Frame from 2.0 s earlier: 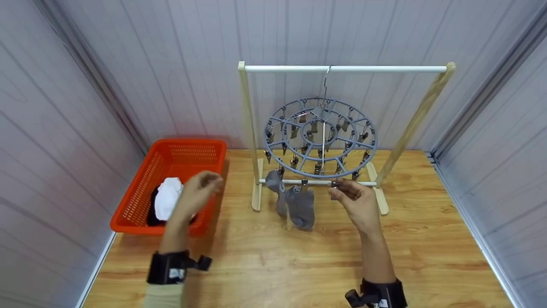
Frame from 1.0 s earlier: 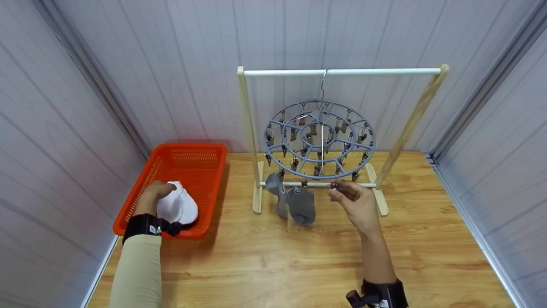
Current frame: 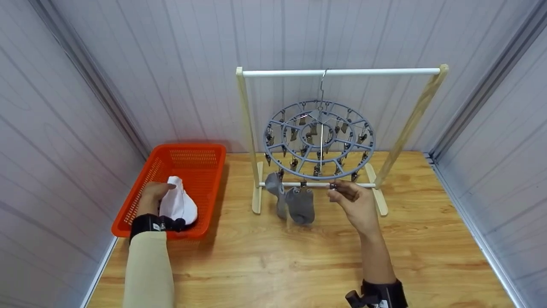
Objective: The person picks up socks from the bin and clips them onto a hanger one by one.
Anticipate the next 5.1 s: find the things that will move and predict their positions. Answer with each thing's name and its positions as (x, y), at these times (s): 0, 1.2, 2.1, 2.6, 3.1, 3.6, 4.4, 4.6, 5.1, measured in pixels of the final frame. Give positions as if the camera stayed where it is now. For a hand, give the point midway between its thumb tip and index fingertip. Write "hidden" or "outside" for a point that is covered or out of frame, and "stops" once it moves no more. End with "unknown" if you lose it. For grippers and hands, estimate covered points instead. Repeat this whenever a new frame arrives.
white sock: (175, 199) (173, 184) (215, 181) (254, 203) (272, 215) (286, 218) (289, 219) (291, 220) (295, 223)
left hand: (168, 187) (162, 161) (207, 161) (246, 186) (266, 196) (281, 200) (285, 203) (288, 203) (293, 206)

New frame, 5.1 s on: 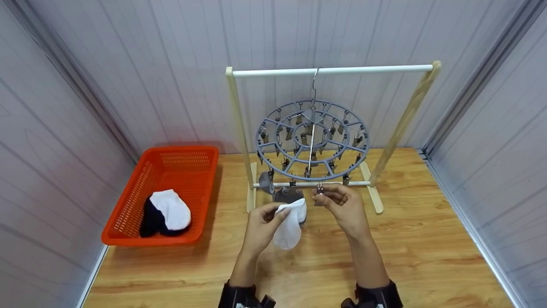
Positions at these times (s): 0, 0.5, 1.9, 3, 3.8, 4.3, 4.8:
white sock: (289, 225) (295, 229) (300, 234) (300, 234) (297, 231) stops
left hand: (287, 207) (296, 212) (302, 214) (303, 216) (300, 210) stops
right hand: (315, 191) (313, 192) (310, 196) (314, 199) (308, 199) (306, 200) (302, 197)

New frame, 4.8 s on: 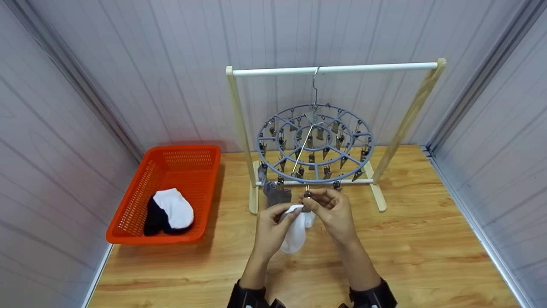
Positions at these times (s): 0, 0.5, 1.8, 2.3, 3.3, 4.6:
white sock: (296, 230) (293, 228) (290, 228) (288, 228) (276, 222) (294, 206)
left hand: (298, 207) (295, 207) (291, 207) (290, 207) (276, 202) (230, 184)
right hand: (303, 196) (309, 194) (326, 186) stops

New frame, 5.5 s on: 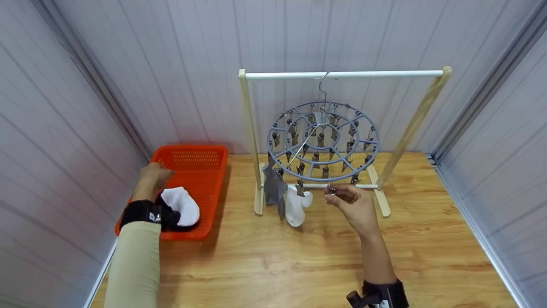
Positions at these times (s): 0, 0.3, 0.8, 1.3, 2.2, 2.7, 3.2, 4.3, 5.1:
left hand: (168, 176) (170, 186) (177, 192) (175, 194) (176, 191) (168, 193) (172, 190) (167, 185) (176, 183)

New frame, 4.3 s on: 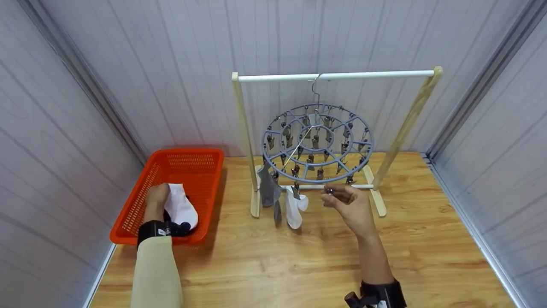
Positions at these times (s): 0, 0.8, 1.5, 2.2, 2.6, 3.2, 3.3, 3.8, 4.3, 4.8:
white sock: (180, 206) (182, 205) (183, 182) (210, 183) (233, 204) (258, 214) (260, 217) (274, 222) (286, 226) (291, 228)
left hand: (163, 188) (172, 186) (173, 161) (197, 162) (224, 186) (251, 197) (254, 198) (271, 204) (283, 207) (288, 209)

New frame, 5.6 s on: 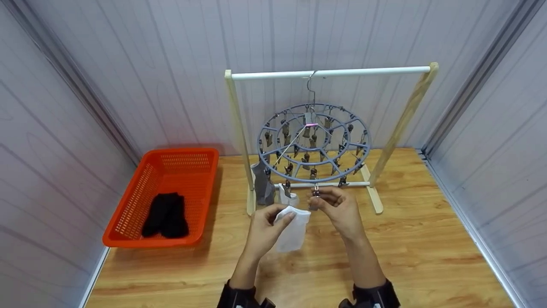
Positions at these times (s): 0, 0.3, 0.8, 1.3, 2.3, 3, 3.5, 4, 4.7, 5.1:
right hand: (309, 194) (308, 195) (306, 196) (307, 195) (303, 198) (301, 197) (302, 193) (327, 186) (338, 181) (328, 184)

